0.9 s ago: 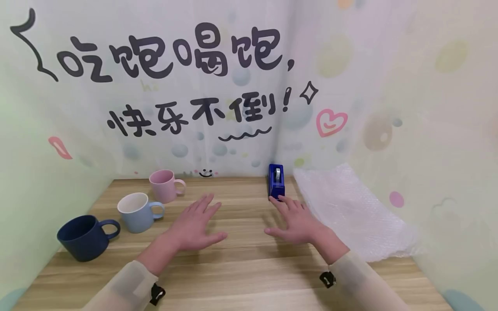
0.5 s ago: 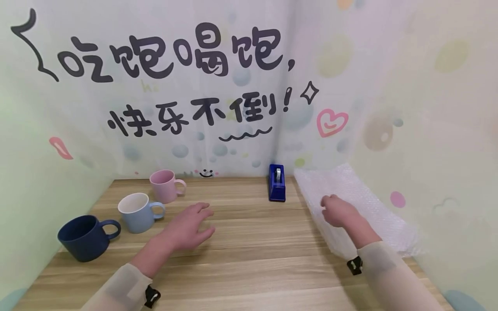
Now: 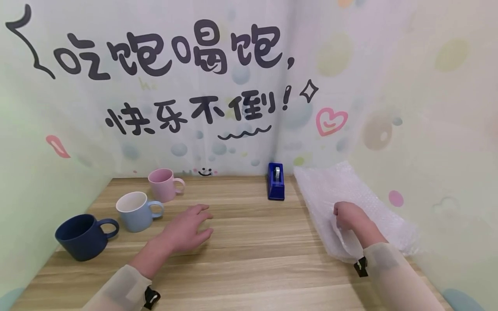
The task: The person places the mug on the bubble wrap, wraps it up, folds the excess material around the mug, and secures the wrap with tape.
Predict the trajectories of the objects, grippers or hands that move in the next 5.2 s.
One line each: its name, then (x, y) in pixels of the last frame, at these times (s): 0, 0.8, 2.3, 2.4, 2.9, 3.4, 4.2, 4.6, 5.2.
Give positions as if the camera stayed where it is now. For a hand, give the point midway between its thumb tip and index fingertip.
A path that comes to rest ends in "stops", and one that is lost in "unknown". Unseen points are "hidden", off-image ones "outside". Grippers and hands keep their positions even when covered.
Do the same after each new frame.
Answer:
light blue mug: (135, 213) (135, 213) (135, 213) (135, 213) (135, 213) (135, 213) (150, 203) (200, 198) (242, 216)
bubble wrap sheet: (356, 212) (348, 206) (242, 244) (243, 245) (242, 240) stops
left hand: (211, 223) (208, 221) (207, 246) (207, 246) (193, 211) (145, 200) (155, 195) (204, 191) (245, 208)
right hand: (338, 218) (329, 206) (275, 238) (275, 238) unknown

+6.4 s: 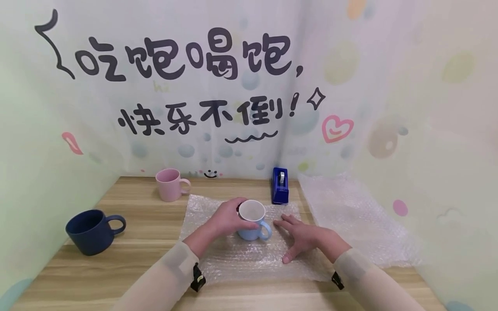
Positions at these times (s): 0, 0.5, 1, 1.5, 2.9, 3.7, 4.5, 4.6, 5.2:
left hand: (254, 215) (254, 216) (253, 217) (253, 217) (195, 210) (232, 200) (244, 215) (245, 216) (244, 220)
right hand: (278, 239) (290, 205) (285, 209) (264, 208) (261, 216) (261, 217) (264, 218) (263, 218) (258, 214)

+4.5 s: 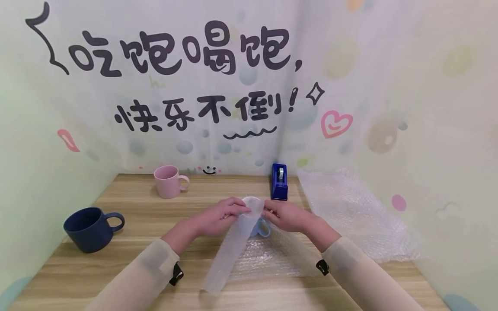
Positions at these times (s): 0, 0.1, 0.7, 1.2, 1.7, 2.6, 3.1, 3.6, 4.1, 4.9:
bubble wrap sheet: (251, 242) (250, 242) (251, 241) (255, 241) (255, 240) (255, 222) (250, 222) stops
left hand: (243, 212) (243, 213) (243, 217) (244, 217) (243, 218) (243, 218) (244, 215) (241, 202) (244, 206) (247, 217)
right hand: (263, 215) (262, 214) (257, 211) (256, 207) (255, 204) (243, 246) (242, 207) (253, 210) (251, 213) (254, 209)

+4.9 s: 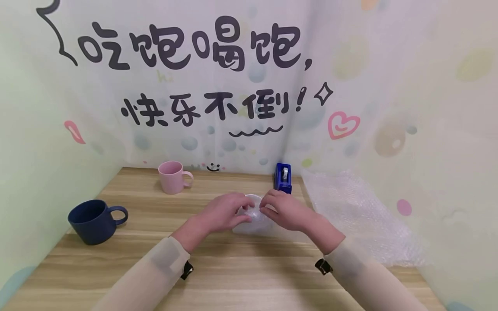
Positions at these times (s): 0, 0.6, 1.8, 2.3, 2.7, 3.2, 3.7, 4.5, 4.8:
left hand: (252, 216) (246, 211) (251, 209) (250, 208) (253, 208) (252, 205) (253, 209) stops
right hand: (258, 208) (263, 210) (255, 252) (259, 207) (257, 203) (255, 216) (255, 215) (254, 214) (258, 201)

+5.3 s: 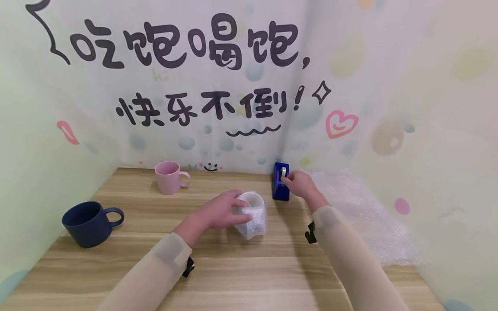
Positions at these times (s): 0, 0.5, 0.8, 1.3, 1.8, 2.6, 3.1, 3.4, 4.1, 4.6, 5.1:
right hand: (286, 182) (287, 183) (286, 183) (284, 179) (281, 184) (283, 186) (285, 190) (286, 194) (278, 224) (282, 194) (281, 195)

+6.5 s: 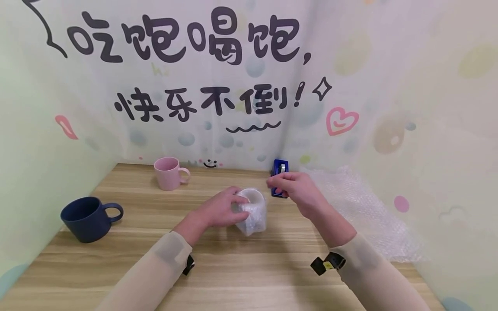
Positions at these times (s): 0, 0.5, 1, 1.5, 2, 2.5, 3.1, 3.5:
strip of clear tape: (268, 184) (253, 182) (249, 181) (248, 185) (244, 191) (244, 191) (251, 189) hidden
left hand: (247, 209) (245, 207) (251, 207) (250, 207) (250, 207) (251, 207) (245, 194) (241, 189)
right hand: (266, 183) (251, 176) (248, 176) (248, 182) (246, 189) (246, 192) (255, 194) (250, 220)

